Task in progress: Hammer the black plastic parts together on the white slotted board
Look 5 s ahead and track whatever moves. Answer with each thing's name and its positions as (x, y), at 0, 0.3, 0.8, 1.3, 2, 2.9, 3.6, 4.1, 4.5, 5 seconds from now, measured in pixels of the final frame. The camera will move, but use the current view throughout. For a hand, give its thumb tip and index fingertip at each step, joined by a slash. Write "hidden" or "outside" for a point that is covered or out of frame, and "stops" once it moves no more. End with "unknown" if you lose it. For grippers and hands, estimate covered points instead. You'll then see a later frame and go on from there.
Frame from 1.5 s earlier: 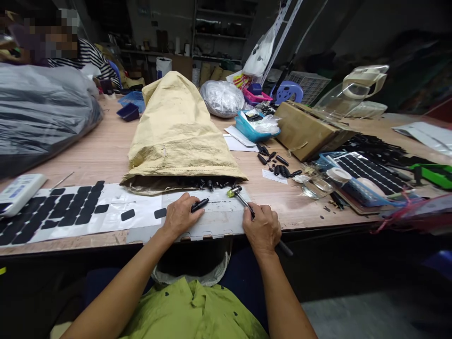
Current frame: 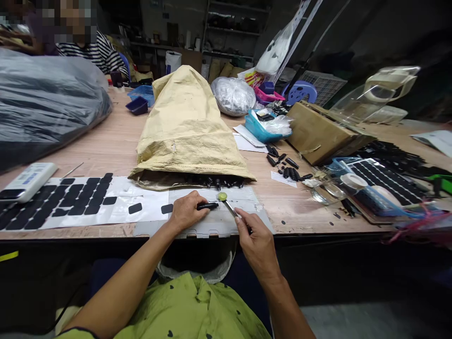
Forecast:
small hammer with yellow-green head: (234, 214) (257, 206) (254, 205) (254, 206) (253, 208) (252, 207) (252, 207) (252, 209) (231, 213) (229, 213)
black plastic part: (207, 205) (207, 208) (202, 240) (199, 249) hidden hidden hidden hidden hidden hidden
black plastic part: hidden hidden hidden hidden hidden hidden (210, 184) (207, 205) stops
left hand: (207, 210)/(208, 205) (207, 211)/(208, 206) (200, 248)/(205, 240) (198, 257)/(201, 249) (207, 217)/(206, 215) (201, 159)/(202, 150) (215, 185)/(213, 184) (207, 209)/(208, 205) stops
right hand: (238, 219)/(233, 209) (258, 209)/(257, 204) (256, 208)/(256, 203) (255, 208)/(256, 204) (254, 209)/(253, 204) (253, 209)/(253, 206) (254, 209)/(253, 205) (254, 209)/(252, 207) (236, 220)/(231, 210) (234, 220)/(227, 208)

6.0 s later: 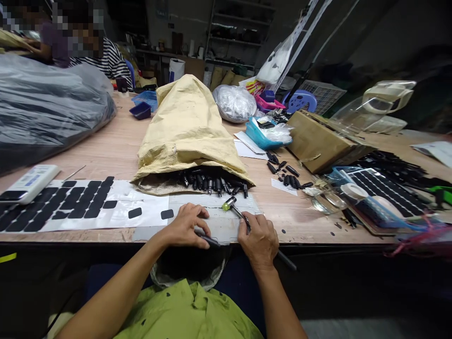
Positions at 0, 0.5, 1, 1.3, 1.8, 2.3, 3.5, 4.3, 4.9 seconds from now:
small hammer with yellow-green head: (243, 218) (243, 217) (243, 217) (243, 216) (245, 217) (234, 223) (247, 219) stops
left hand: (208, 248)/(210, 239) (199, 266)/(203, 258) (202, 179)/(201, 172) (203, 173)/(199, 171) (207, 214)/(205, 210) (206, 215)/(207, 211) (207, 222)/(207, 217) (204, 198)/(201, 193) (200, 205)/(199, 203)
right hand: (245, 220)/(243, 213) (245, 219)/(244, 213) (244, 219)/(244, 213) (245, 220)/(245, 214) (246, 219)/(245, 213) (238, 230)/(232, 217) (247, 221)/(245, 216) stops

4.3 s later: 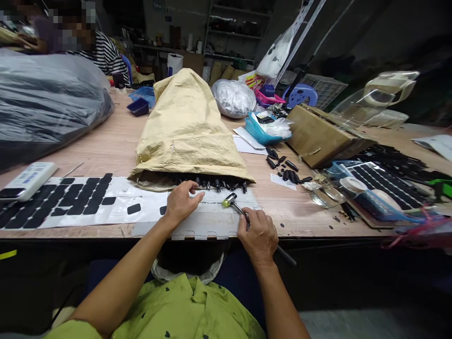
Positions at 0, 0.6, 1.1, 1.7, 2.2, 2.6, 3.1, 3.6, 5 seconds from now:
small hammer with yellow-green head: (244, 214) (243, 214) (253, 214) (234, 216) (241, 213) (252, 214) (249, 210) stops
black plastic part: hidden (199, 197) (214, 206) (213, 205) (214, 205) (216, 207) (209, 246) hidden hidden
left hand: (203, 193)/(199, 189) (198, 201)/(197, 199) (211, 210)/(211, 205) (213, 209)/(213, 205) (212, 210)/(212, 205) (215, 214)/(212, 207) (203, 251)/(207, 244) (196, 201)/(193, 202) (209, 210)/(211, 206)
right hand: (244, 216)/(243, 210) (244, 215)/(244, 210) (253, 218)/(250, 209) (238, 222)/(232, 210) (245, 217)/(241, 208) (253, 216)/(250, 209) (251, 213)/(248, 206) stops

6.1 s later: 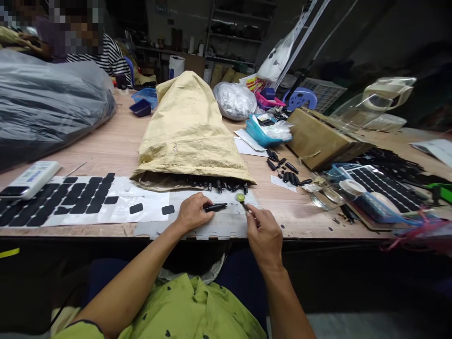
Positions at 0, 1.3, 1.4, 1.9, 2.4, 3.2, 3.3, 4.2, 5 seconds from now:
small hammer with yellow-green head: (248, 211) (257, 212) (257, 211) (257, 212) (258, 212) (232, 216) (233, 215) (256, 213) (255, 214)
black plastic part: hidden hidden (190, 176) (198, 190) (214, 208) (213, 207) (213, 206) (213, 209) hidden
left hand: (211, 212)/(212, 207) (193, 182)/(191, 173) (193, 179)/(191, 171) (202, 192)/(203, 190) (210, 212)/(211, 207) (212, 210)/(214, 205) (213, 210)/(214, 205) (208, 213)/(211, 208) (201, 204)/(199, 200)
right hand: (251, 213)/(246, 205) (257, 213)/(257, 207) (258, 213)/(257, 207) (257, 213)/(257, 206) (258, 213)/(257, 206) (235, 219)/(228, 208) (235, 218)/(228, 208) (256, 214)/(254, 207) (256, 214)/(254, 206)

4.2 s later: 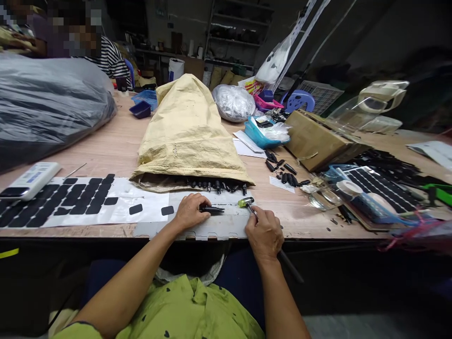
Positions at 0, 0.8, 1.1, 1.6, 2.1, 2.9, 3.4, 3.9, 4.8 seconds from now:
small hammer with yellow-green head: (255, 214) (254, 214) (254, 213) (254, 213) (255, 214) (239, 216) (237, 217) (230, 217) (243, 215)
black plastic part: hidden hidden hidden hidden (213, 209) (215, 208) (215, 208) (213, 207) (207, 240)
left hand: (207, 213)/(210, 209) (201, 204)/(199, 201) (188, 176)/(184, 185) (188, 186)/(186, 185) (210, 214)/(210, 208) (215, 212)/(214, 207) (216, 212)/(215, 208) (216, 212)/(215, 209) (206, 249)/(209, 240)
right hand: (255, 215)/(253, 208) (254, 214)/(253, 207) (254, 214)/(253, 207) (254, 214)/(252, 207) (254, 214)/(252, 207) (239, 217)/(234, 208) (239, 218)/(233, 208) (232, 220)/(224, 209) (245, 215)/(239, 206)

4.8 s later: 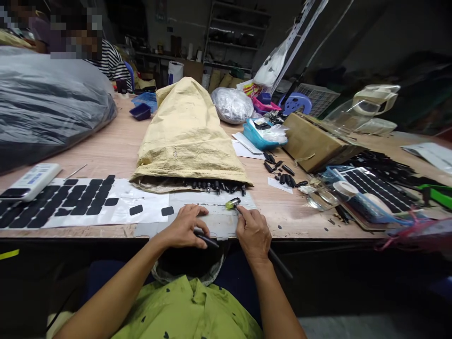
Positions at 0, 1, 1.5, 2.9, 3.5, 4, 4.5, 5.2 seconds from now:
black plastic part: hidden (183, 183) (214, 208) (212, 208) (208, 252) hidden hidden hidden
black plastic part: hidden hidden hidden hidden hidden hidden (216, 182) (214, 207)
left hand: (205, 249)/(209, 240) (185, 184)/(181, 188) (211, 212)/(209, 208) (212, 212)/(211, 208) (202, 258)/(208, 250) (206, 253)/(207, 246) (222, 183)/(214, 186) (211, 210)/(211, 206)

